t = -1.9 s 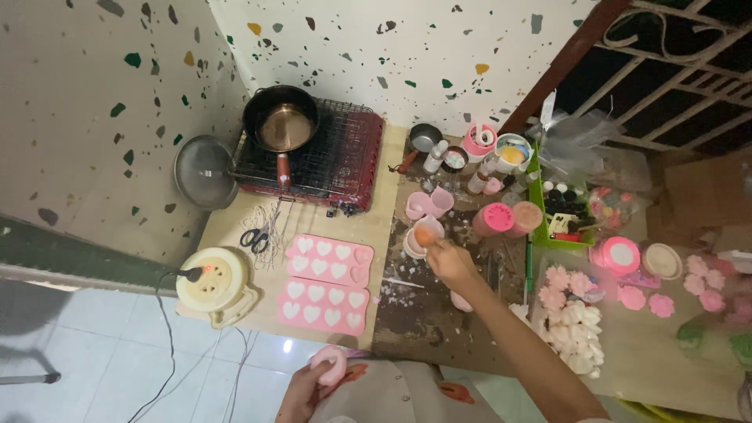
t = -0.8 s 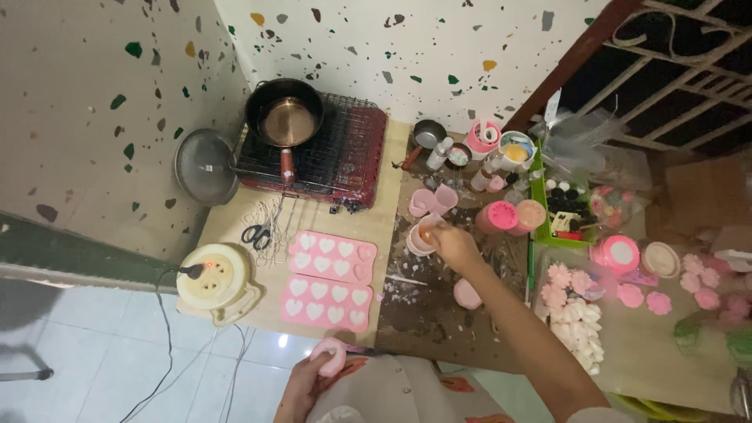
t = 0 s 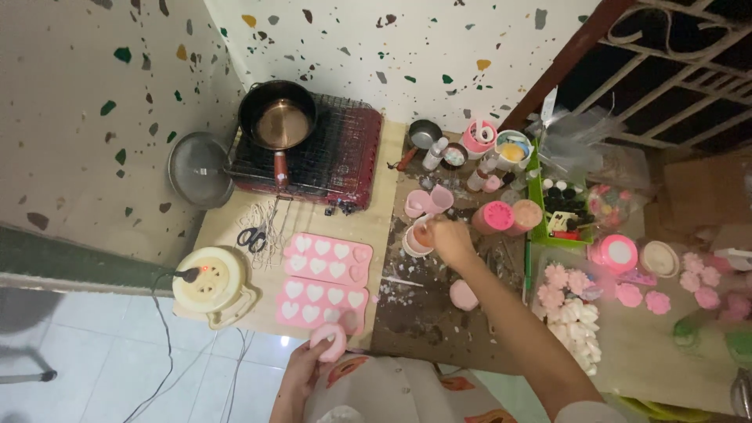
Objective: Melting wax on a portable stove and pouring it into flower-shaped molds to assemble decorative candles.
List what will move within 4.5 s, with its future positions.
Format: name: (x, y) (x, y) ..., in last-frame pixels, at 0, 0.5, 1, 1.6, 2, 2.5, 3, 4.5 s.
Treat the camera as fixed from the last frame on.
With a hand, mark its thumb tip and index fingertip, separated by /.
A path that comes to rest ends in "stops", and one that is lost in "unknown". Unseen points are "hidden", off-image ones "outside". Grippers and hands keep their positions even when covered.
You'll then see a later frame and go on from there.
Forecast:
round pink silicone flower mold: (328, 342) (358, 285) (390, 252) (391, 246) (390, 245) (385, 252) (378, 256) (382, 264)
left hand: (327, 339)/(332, 339) (357, 285)/(360, 280) (390, 252)/(391, 245) (392, 244)/(392, 239) (393, 242)/(393, 238) (387, 249)/(390, 246) (382, 254)/(382, 250) (381, 264)/(384, 260)

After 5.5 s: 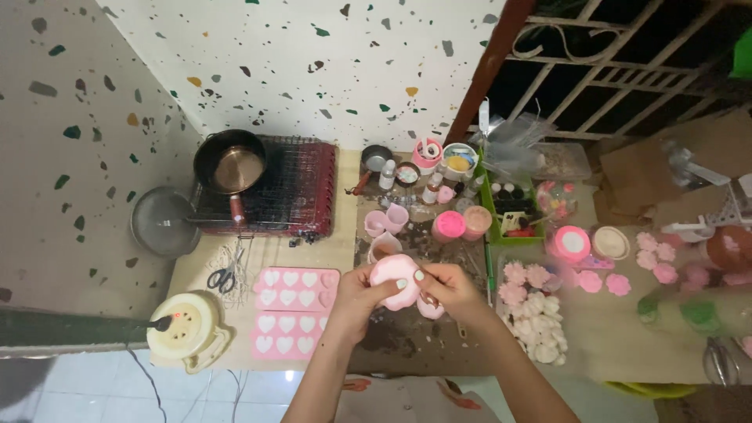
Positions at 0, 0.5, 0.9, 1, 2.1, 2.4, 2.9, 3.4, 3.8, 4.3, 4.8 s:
round pink silicone flower mold: (396, 282) (341, 282) (328, 333) (327, 333) (330, 321) (331, 319) (330, 316) stops
left hand: (398, 285)/(401, 271) (347, 285)/(341, 272) (327, 331)/(322, 323) (327, 332)/(322, 324) (329, 319)/(326, 312) (332, 318)/(322, 310) (332, 316)/(323, 309) (330, 317)/(327, 307) stops
right hand: (418, 277)/(420, 293) (431, 270)/(432, 259) (392, 245)/(387, 239) (391, 245)/(385, 239) (391, 256)/(390, 254) (390, 256)/(383, 253) (386, 253)/(383, 249) stops

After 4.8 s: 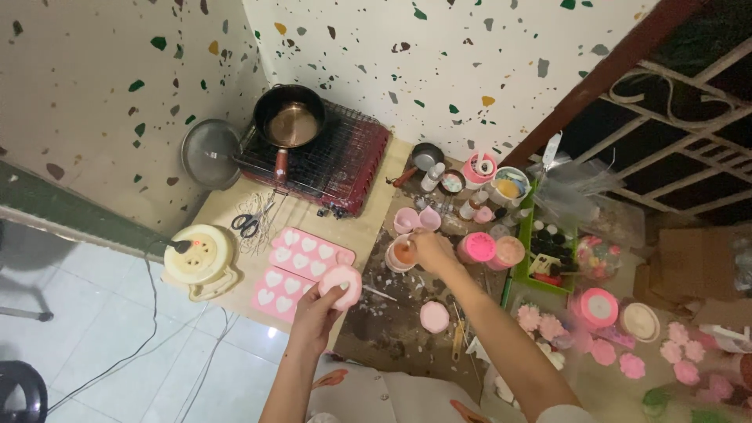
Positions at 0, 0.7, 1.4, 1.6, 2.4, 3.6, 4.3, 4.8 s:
round pink silicone flower mold: (341, 288) (345, 286) (345, 286) (345, 286) (348, 284) (354, 277) stops
left hand: (341, 286)/(341, 279) (345, 288)/(345, 279) (345, 287)/(346, 280) (344, 287)/(345, 281) (349, 285)/(349, 275) (355, 280)/(354, 270) stops

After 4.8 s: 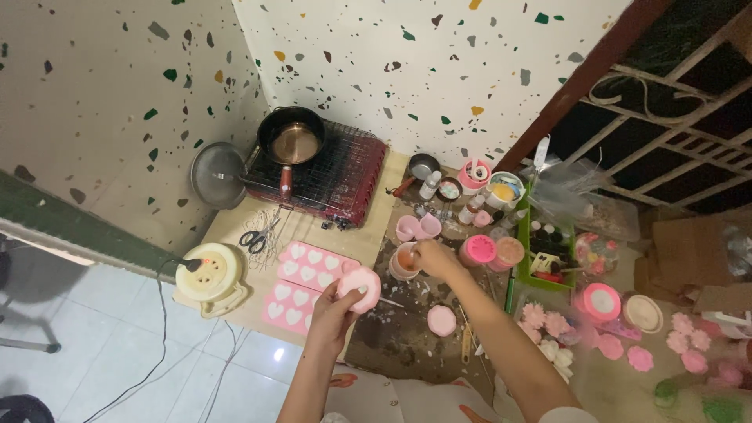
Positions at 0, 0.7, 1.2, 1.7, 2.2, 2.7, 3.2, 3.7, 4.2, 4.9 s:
round pink silicone flower mold: (360, 289) (359, 290) (358, 289) (357, 290) (352, 290) (352, 290) (352, 289) (350, 289) (358, 291) (400, 281)
thin stirring stick: (411, 255) (410, 254) (409, 250) (409, 255) (423, 243) (422, 242) (407, 254) (409, 264) (410, 259) hidden
left hand: (359, 291)/(352, 279) (360, 292)/(351, 279) (360, 291)/(354, 278) (358, 291)/(352, 279) (354, 290)/(350, 280) (353, 290)/(348, 281) (353, 289)/(349, 280) (349, 288)/(348, 280) (356, 290)/(353, 280) (400, 284)/(396, 267)
right hand: (415, 253)/(412, 250) (415, 253)/(413, 250) (415, 252)/(413, 251) (414, 255)/(412, 253) (430, 246)/(425, 240) (427, 246)/(422, 239) (416, 262)/(406, 254) (410, 273)/(406, 269) (409, 261)/(404, 257) (414, 283)/(418, 282)

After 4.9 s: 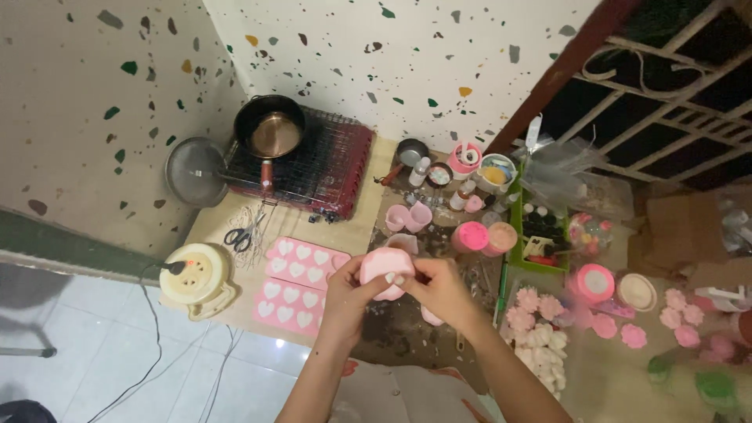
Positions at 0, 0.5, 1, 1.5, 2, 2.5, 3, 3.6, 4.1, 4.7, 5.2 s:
round pink silicone flower mold: (387, 274) (416, 277) (432, 284) (438, 292) (436, 285) (440, 293) (437, 303) (441, 321) (432, 320) (427, 320) (430, 333)
left hand: (386, 277)/(382, 259) (417, 281)/(420, 259) (434, 292)/(437, 270) (430, 290)/(441, 274) (439, 292)/(444, 270) (436, 291)/(447, 274) (437, 309)/(445, 287) (433, 327)/(450, 305) (430, 328)/(445, 309) (429, 328)/(443, 311) (427, 342)/(443, 322)
right hand: (401, 275)/(406, 273) (447, 291)/(450, 299) (462, 285)/(467, 301) (476, 300)/(473, 309) (463, 301)/(463, 308) (472, 320)/(477, 325) (465, 320)/(475, 332) (475, 344)/(485, 355) (454, 333)/(468, 342) (441, 333)/(460, 345) (461, 352)/(481, 369)

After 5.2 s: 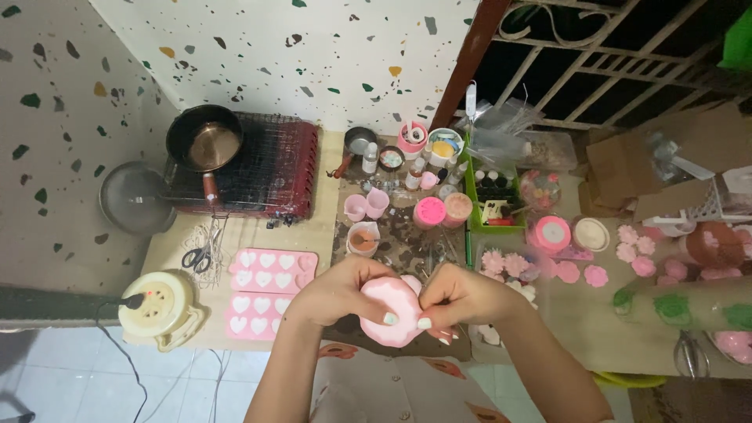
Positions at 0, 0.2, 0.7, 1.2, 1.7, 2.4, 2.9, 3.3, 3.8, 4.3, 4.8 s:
round pink silicone flower mold: (391, 311) (392, 310) (387, 296) (387, 303) (387, 298) (386, 308) (386, 299) (384, 308) (384, 312) (385, 295) (386, 301)
left hand: (389, 321)/(403, 298) (385, 320)/(404, 297) (388, 305)/(400, 284) (382, 313)/(400, 288) (386, 306)/(398, 285) (381, 321)/(401, 295) (386, 311)/(397, 287) (379, 319)/(394, 294) (377, 326)/(398, 296) (381, 306)/(396, 282) (378, 314)/(399, 287)
right hand: (422, 324)/(444, 336) (425, 321)/(446, 331) (406, 301)/(424, 312) (417, 307)/(435, 324) (399, 310)/(425, 307) (414, 315)/(440, 333) (405, 309)/(429, 308) (410, 313)/(431, 331) (415, 314)/(443, 329) (397, 305)/(424, 308) (412, 306)/(436, 321)

